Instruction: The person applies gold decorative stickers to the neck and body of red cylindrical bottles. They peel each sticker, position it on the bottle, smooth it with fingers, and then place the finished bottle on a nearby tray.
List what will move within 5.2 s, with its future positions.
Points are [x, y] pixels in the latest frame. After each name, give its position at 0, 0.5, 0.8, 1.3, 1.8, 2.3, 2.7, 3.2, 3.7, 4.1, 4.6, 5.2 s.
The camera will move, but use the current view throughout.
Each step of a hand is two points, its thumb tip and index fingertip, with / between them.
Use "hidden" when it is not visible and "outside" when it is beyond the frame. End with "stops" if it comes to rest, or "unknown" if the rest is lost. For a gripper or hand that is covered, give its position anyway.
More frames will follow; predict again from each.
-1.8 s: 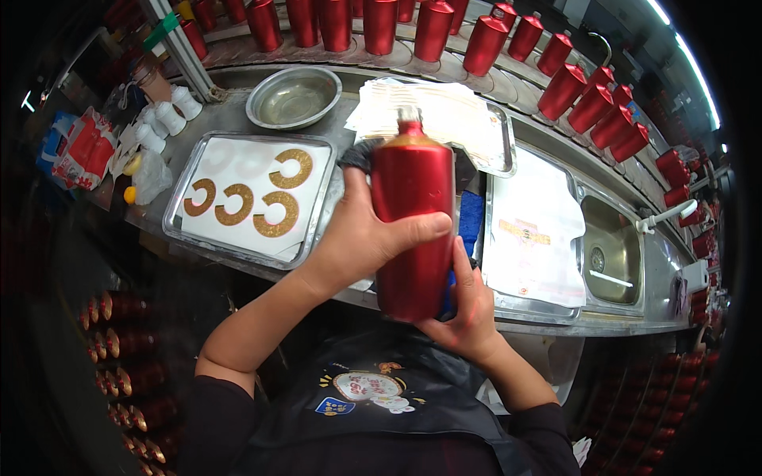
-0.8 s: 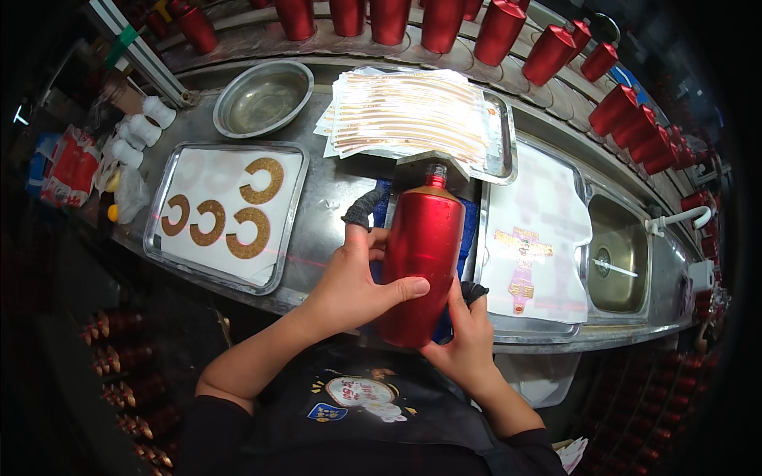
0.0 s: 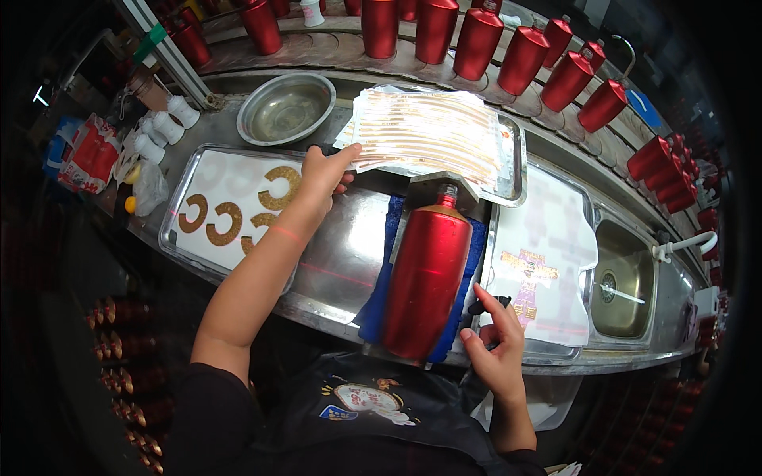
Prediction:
thin gold sticker strip: hidden [406, 161] [399, 158] [572, 195] [418, 356] [412, 342] [421, 346] stops
metal tweezers: hidden hidden hidden [565, 279] [525, 334] [488, 374] [463, 396] [464, 396] [466, 397] [466, 395] [464, 402] [461, 395]
left hand: [361, 145]/[337, 154] [343, 151]/[319, 145] [343, 134]/[317, 131] [586, 182]/[588, 125] [388, 343]/[378, 329] [380, 325]/[365, 313] [400, 340]/[400, 285] [403, 341]/[389, 270] [382, 329]/[379, 268] [400, 341]/[387, 272] [375, 357]/[384, 334] [370, 351]/[391, 340]
right hand: [466, 337]/[479, 289] [468, 333]/[478, 286] [471, 326]/[481, 282] [554, 209]/[541, 168] [450, 367]/[459, 366] [451, 347]/[456, 353] [450, 349]/[457, 353] [449, 358]/[465, 358] [449, 355]/[462, 356] [451, 353]/[462, 355] [449, 359]/[462, 361] [447, 352]/[460, 354]

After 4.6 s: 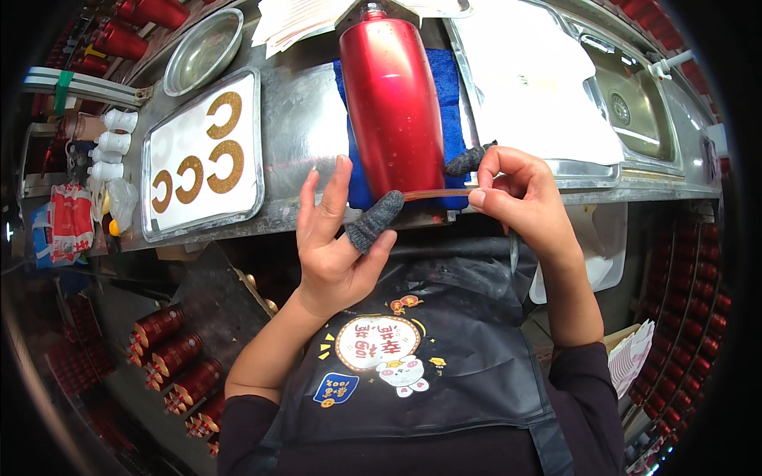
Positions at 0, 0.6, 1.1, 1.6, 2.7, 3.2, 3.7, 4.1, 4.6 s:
thin gold sticker strip: [435, 193] [436, 190] [416, 193] [419, 198] [417, 197] [411, 197] [412, 199] [420, 203] [427, 194]
metal tweezers: [513, 250] [507, 245] [495, 242] [511, 257] [505, 251] [504, 243] [502, 247] [520, 267] [511, 249]
left hand: [384, 233]/[380, 198] [377, 229]/[390, 201] [413, 198]/[434, 170] [381, 234]/[371, 199] [384, 234]/[369, 189] [400, 216]/[413, 197] [381, 225]/[367, 188] [377, 230]/[367, 201] [378, 222]/[384, 193]
right hand: [470, 197]/[489, 197] [466, 193]/[484, 191] [454, 194]/[469, 190] [469, 204]/[477, 205] [461, 198]/[471, 202] [461, 191]/[468, 195] [456, 194]/[462, 198] [476, 209]/[485, 212] [472, 191]/[480, 197]

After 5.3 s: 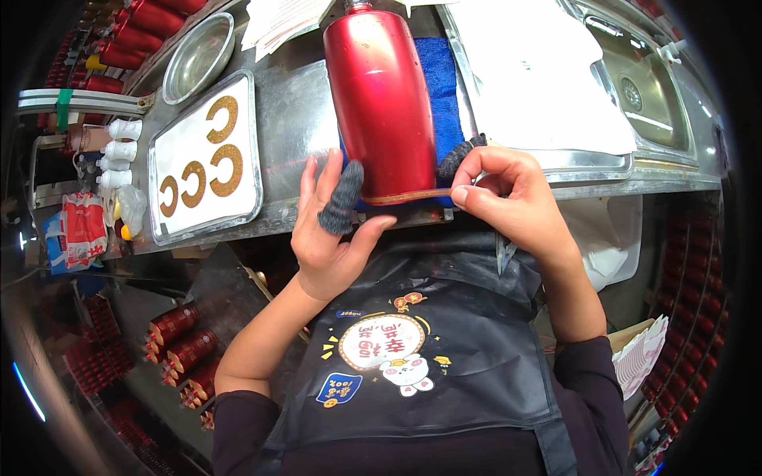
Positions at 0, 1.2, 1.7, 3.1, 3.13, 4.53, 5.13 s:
thin gold sticker strip: [407, 196] [407, 197] [417, 194] [409, 197] [406, 198] [384, 205] [395, 205]
metal tweezers: [502, 252] [500, 254] [503, 248] [484, 252] [482, 254] [459, 259] [459, 250]
left hand: [387, 217]/[361, 175] [391, 219]/[361, 168] [381, 224]/[390, 198] [402, 196]/[391, 149] [402, 196]/[383, 146] [387, 212]/[353, 142] [390, 200]/[363, 136]
right hand: [455, 196]/[465, 199] [453, 195]/[463, 198] [461, 190]/[467, 195] [448, 186]/[445, 170] [449, 187]/[445, 172] [420, 193]/[435, 152] [411, 224]/[436, 170]

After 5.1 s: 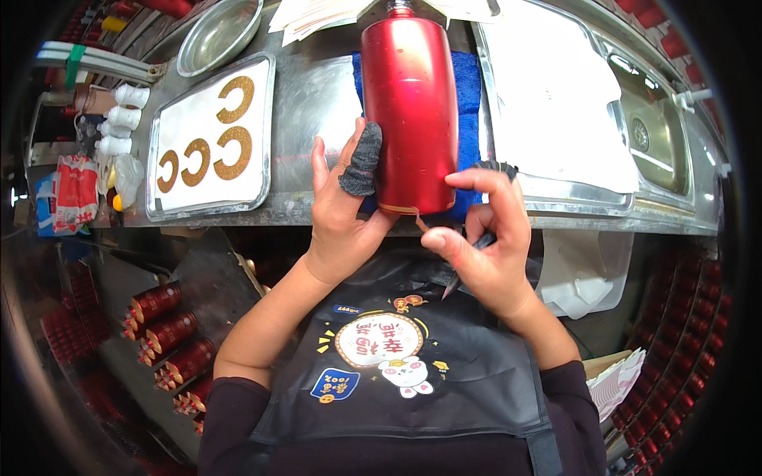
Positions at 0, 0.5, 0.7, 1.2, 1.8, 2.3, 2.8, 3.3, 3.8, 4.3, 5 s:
thin gold sticker strip: [407, 212] [438, 207] [433, 208] [429, 206] [460, 212] [460, 205] [458, 202] [455, 197] [430, 206] [438, 205] [429, 203]
metal tweezers: [467, 264] [490, 277] [485, 286] [492, 269] [543, 304] [543, 284] [531, 267] [514, 257] [511, 281] [521, 276] [495, 270]
left hand: [399, 205]/[385, 139] [426, 208]/[422, 139] [427, 205]/[425, 142] [401, 205]/[398, 154] [393, 215]/[395, 170] [384, 232]/[385, 204] [381, 228]/[395, 203] [425, 218]/[421, 206] [392, 233]/[373, 185] [388, 232]/[382, 203] [423, 204]/[411, 146]
right hand: [424, 233]/[454, 184] [468, 215]/[479, 208] [464, 221]/[474, 198] [473, 207]/[475, 206] [538, 235]/[540, 234] [537, 212]/[540, 217] [518, 201]/[521, 205] [501, 195]/[503, 200] [481, 221]/[490, 218] [496, 207]/[501, 213] [465, 207]/[472, 210]

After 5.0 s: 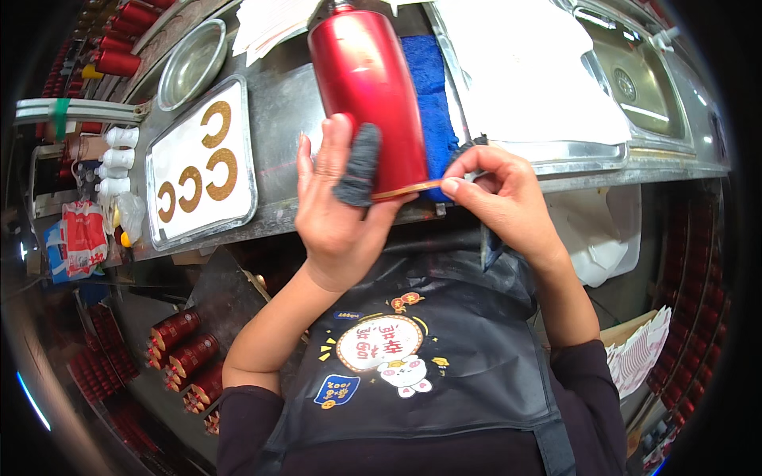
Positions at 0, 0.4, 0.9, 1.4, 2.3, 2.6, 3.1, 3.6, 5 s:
thin gold sticker strip: [407, 189] [395, 197] [405, 193] [392, 195] [411, 191] [403, 194] [382, 202] [391, 198] [408, 193]
metal tweezers: [488, 246] [482, 261] [485, 252] [483, 243] hidden hidden hidden hidden hidden
left hand: [403, 191]/[375, 136] [379, 230]/[353, 194] [374, 225]/[364, 198] [390, 211]/[401, 184] [369, 198]/[345, 145] [360, 198]/[334, 142] [366, 198]/[338, 142] [380, 241]/[359, 198] [372, 192]/[372, 166]
right hand: [445, 187]/[453, 189] [438, 195]/[446, 198] [447, 185]/[453, 190] [441, 182]/[445, 186] [385, 196]/[431, 150] [383, 197]/[429, 150] [401, 190]/[431, 152] [392, 198]/[429, 153] [403, 190]/[438, 146]

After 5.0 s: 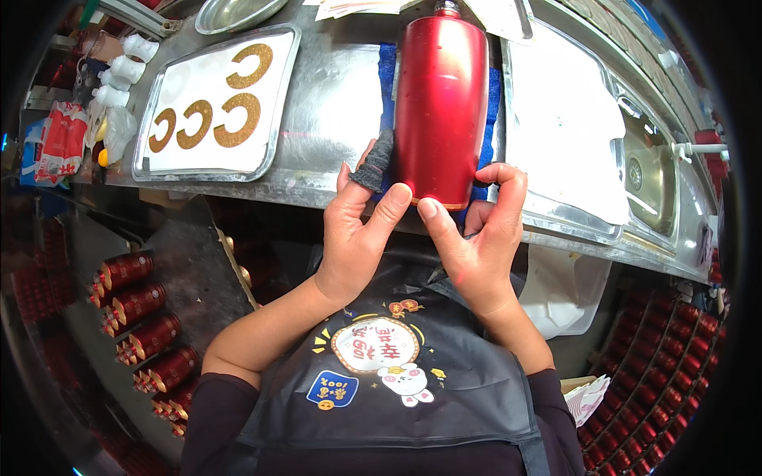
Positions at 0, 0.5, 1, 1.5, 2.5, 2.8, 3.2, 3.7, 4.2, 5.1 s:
red cylindrical bottle: [439, 109] [443, 111] [446, 111] [446, 109] [434, 106] [424, 100] [422, 105] [426, 105] [430, 97] [431, 105]
thin gold sticker strip: [438, 206] [437, 205] [436, 204] [436, 204] [425, 197] [418, 189] [417, 196] stops
metal tweezers: hidden [451, 270] [469, 269] [457, 273] [459, 269] [449, 271] [453, 277] [457, 285] [462, 292] hidden
left hand: [406, 193]/[408, 167] [414, 193]/[414, 162] [426, 222]/[417, 159] [412, 198]/[412, 155] [409, 224]/[435, 202] [426, 196]/[427, 127] [380, 226]/[375, 184] [387, 220]/[399, 188] [423, 205]/[459, 165] [410, 193]/[419, 138]
right hand: [435, 202]/[481, 173] [450, 198]/[483, 176] [467, 199]/[490, 172] [448, 200]/[487, 176] [466, 197]/[470, 170] [457, 206]/[458, 164] [395, 196]/[465, 155] [434, 188]/[464, 157] [482, 229]/[486, 201] [447, 251]/[446, 224]

